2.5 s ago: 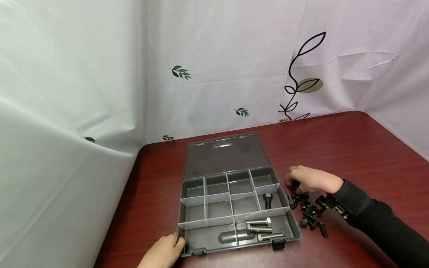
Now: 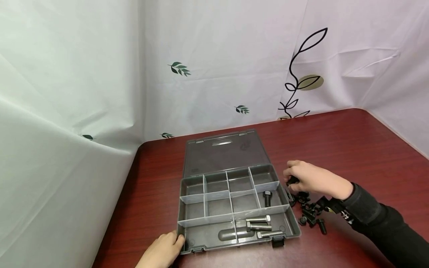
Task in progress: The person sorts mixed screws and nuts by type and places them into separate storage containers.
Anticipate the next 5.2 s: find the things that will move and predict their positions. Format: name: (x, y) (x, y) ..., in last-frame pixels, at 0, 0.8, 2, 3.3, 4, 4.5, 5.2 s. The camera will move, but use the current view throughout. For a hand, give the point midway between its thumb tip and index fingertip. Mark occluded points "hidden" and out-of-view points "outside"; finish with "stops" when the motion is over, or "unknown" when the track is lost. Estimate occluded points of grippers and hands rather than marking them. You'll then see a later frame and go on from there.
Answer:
large black hex bolt: (292, 181) (280, 185) (270, 193) (270, 198) stops
right hand: (289, 187) (276, 192) (265, 199) (278, 177) (292, 173) (293, 177) (294, 177)

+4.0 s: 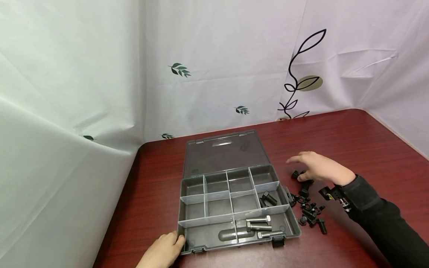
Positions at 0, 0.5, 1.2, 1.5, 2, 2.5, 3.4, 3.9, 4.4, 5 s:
large black hex bolt: (296, 176) (296, 175) (296, 175) (295, 174) (293, 173) (289, 172) (282, 178) (278, 182) (275, 186) (271, 195)
right hand: (292, 173) (293, 177) (294, 177) (294, 177) (291, 175) (286, 176) (278, 182) (275, 185) (271, 189) (262, 189)

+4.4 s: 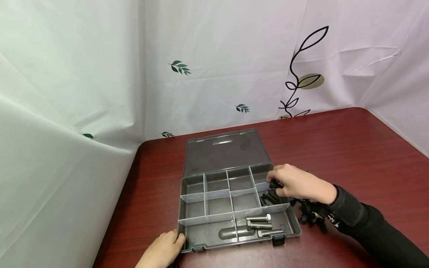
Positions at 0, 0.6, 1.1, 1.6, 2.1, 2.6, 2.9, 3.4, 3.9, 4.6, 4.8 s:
large black hex bolt: (276, 185) (272, 194) stops
right hand: (271, 188) (263, 188) (260, 186) (265, 182) (274, 177) (287, 171) (304, 173) (307, 174) (306, 177) (306, 174) (303, 173)

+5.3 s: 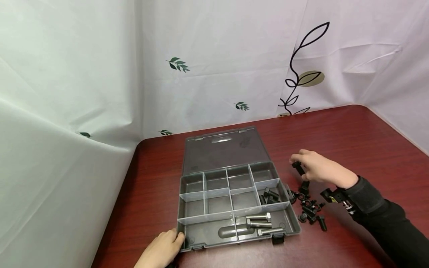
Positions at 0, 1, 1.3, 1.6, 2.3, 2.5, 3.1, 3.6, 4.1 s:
large black hex bolt: (299, 168) (285, 176) (283, 180) (278, 182) (268, 188) (267, 188) (267, 195) stops
right hand: (295, 171) (283, 180) (280, 184) (276, 186) (265, 193) (263, 193) (258, 186) (266, 180) (278, 177)

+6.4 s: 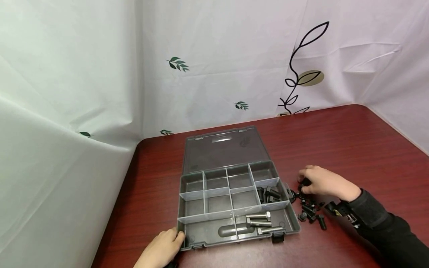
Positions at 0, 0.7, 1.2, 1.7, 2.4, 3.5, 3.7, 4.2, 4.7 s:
large black hex bolt: (304, 184) (300, 176) (296, 176) (287, 179) (277, 183) hidden hidden (273, 192) (273, 192)
right hand: (299, 188) (296, 180) (292, 182) (283, 184) (273, 187) (260, 183) (261, 182) (275, 176) (288, 183)

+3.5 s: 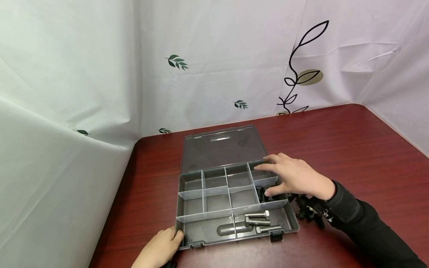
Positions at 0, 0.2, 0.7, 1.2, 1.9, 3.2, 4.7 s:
large black hex bolt: (291, 196) (291, 196) (291, 196) (291, 196) (292, 190) (291, 186) (294, 177)
right hand: (259, 183) (260, 181) (274, 175) (287, 182) (287, 195) (288, 194) (291, 184)

